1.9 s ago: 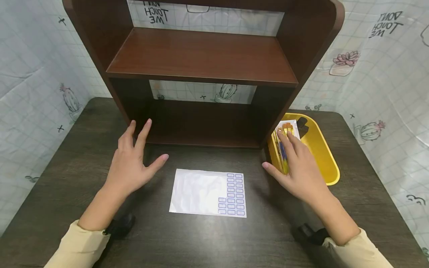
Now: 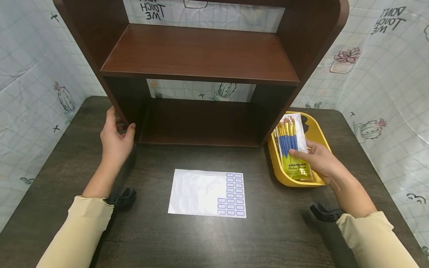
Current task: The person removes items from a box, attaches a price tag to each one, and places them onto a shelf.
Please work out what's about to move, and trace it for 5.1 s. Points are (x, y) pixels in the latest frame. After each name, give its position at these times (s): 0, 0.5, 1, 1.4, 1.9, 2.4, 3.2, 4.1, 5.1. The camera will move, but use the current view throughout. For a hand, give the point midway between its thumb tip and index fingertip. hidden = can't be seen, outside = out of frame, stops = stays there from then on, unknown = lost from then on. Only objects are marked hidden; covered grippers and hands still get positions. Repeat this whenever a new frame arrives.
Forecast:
pack of artist paint brushes: (292, 147) (305, 137) (308, 138) (265, 165) (229, 194) (226, 198) (227, 200) (226, 204) (226, 205)
white sheet of price stickers: (207, 194) (207, 194) (207, 194) (207, 194) (207, 194) (200, 200) (200, 201) (179, 163) (206, 198)
small blue-bordered price sticker: (222, 200) (222, 200) (222, 200) (222, 200) hidden hidden hidden (196, 156) (226, 196)
left hand: (136, 114) (137, 119) (167, 142) (217, 165) (226, 167) (218, 172) (216, 181) (184, 150) (221, 191)
right hand: (295, 149) (307, 138) (308, 140) (268, 168) (235, 192) (232, 197) (232, 200) (233, 203) (242, 185)

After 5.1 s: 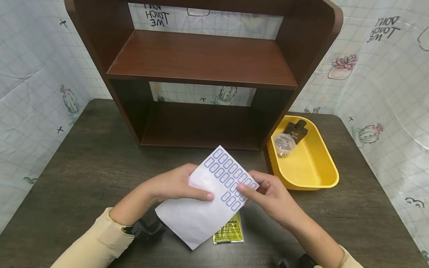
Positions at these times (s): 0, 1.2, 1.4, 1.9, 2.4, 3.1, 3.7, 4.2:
white sheet of price stickers: (207, 197) (201, 200) (201, 198) (191, 190) (170, 187) (165, 187) (161, 187) (161, 187)
small blue-bordered price sticker: (226, 197) (226, 190) (225, 189) (227, 191) (230, 198) (235, 193) (231, 191) (225, 191)
left hand: (222, 192) (221, 188) (220, 187) (209, 180) (187, 174) (168, 167) (192, 174) (209, 190)
right hand: (242, 186) (234, 190) (234, 190) (238, 193) (241, 199) (246, 194) (243, 191) (238, 193)

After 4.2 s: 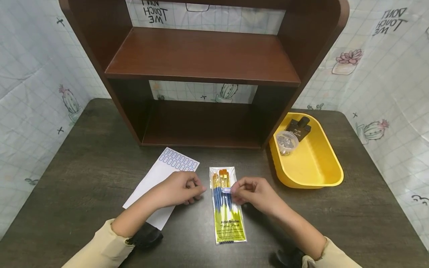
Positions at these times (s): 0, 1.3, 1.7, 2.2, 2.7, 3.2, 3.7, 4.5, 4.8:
pack of artist paint brushes: (227, 205) (227, 205) (227, 205) (227, 205) (227, 205) (225, 206) (220, 193) (212, 164) (216, 154)
small blue-bordered price sticker: (227, 191) (222, 190) (221, 190) (223, 190) (220, 191) (221, 191) (221, 179) (213, 151) (217, 142)
left hand: (210, 190) (219, 196) (220, 195) (220, 196) (220, 196) (220, 195) (218, 181) (206, 159) (200, 156)
right hand: (240, 192) (233, 191) (233, 191) (235, 188) (231, 189) (233, 190) (236, 189) (228, 197) (232, 191)

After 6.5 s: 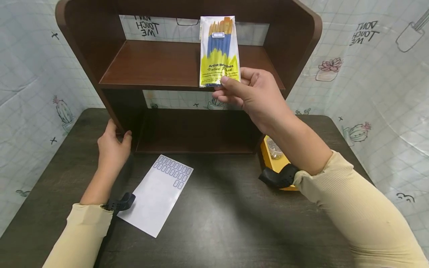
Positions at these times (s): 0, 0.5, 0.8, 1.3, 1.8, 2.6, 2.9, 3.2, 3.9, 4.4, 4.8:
pack of artist paint brushes: (219, 51) (206, 58) (205, 62) stops
small blue-bordered price sticker: (218, 35) (204, 46) (204, 51) stops
right hand: (228, 79) (213, 75) (212, 76) (220, 80) (240, 93) (285, 118) (296, 121) (298, 119) (296, 129) (297, 134) (299, 132)

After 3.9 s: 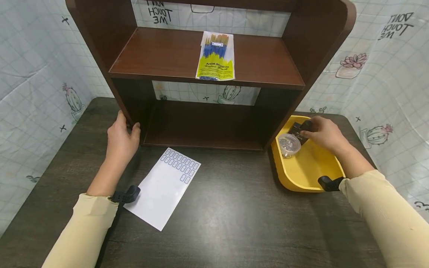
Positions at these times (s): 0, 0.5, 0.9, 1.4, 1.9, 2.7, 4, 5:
black perfume bottle: (300, 132) (301, 133) (304, 134) (307, 128) (307, 133) (262, 171) (230, 184) (227, 185)
left hand: (144, 121) (144, 121) (144, 121) (144, 120) (144, 120) (144, 120) (144, 120) (145, 132)
right hand: (311, 129) (312, 134) (314, 132) (319, 123) (318, 131) (273, 171) (239, 185) (236, 185)

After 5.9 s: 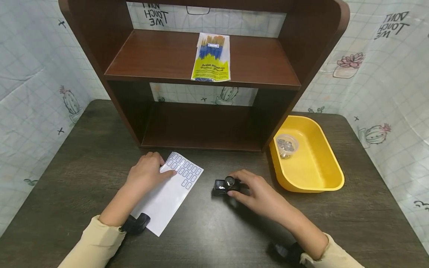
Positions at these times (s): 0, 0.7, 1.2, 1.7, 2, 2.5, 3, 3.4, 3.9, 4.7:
white sheet of price stickers: (164, 193) (171, 190) (185, 182) (198, 189) (197, 195) (197, 191) (197, 185) (198, 182) (196, 188) (195, 190)
left hand: (177, 168) (183, 163) (192, 161) (209, 174) (208, 192) (210, 186) (208, 179) (209, 179) (210, 183) (211, 179)
right hand: (234, 187) (239, 172) (235, 165) (233, 181) (234, 181) (234, 178) (235, 177) (231, 184) (230, 188) (231, 189)

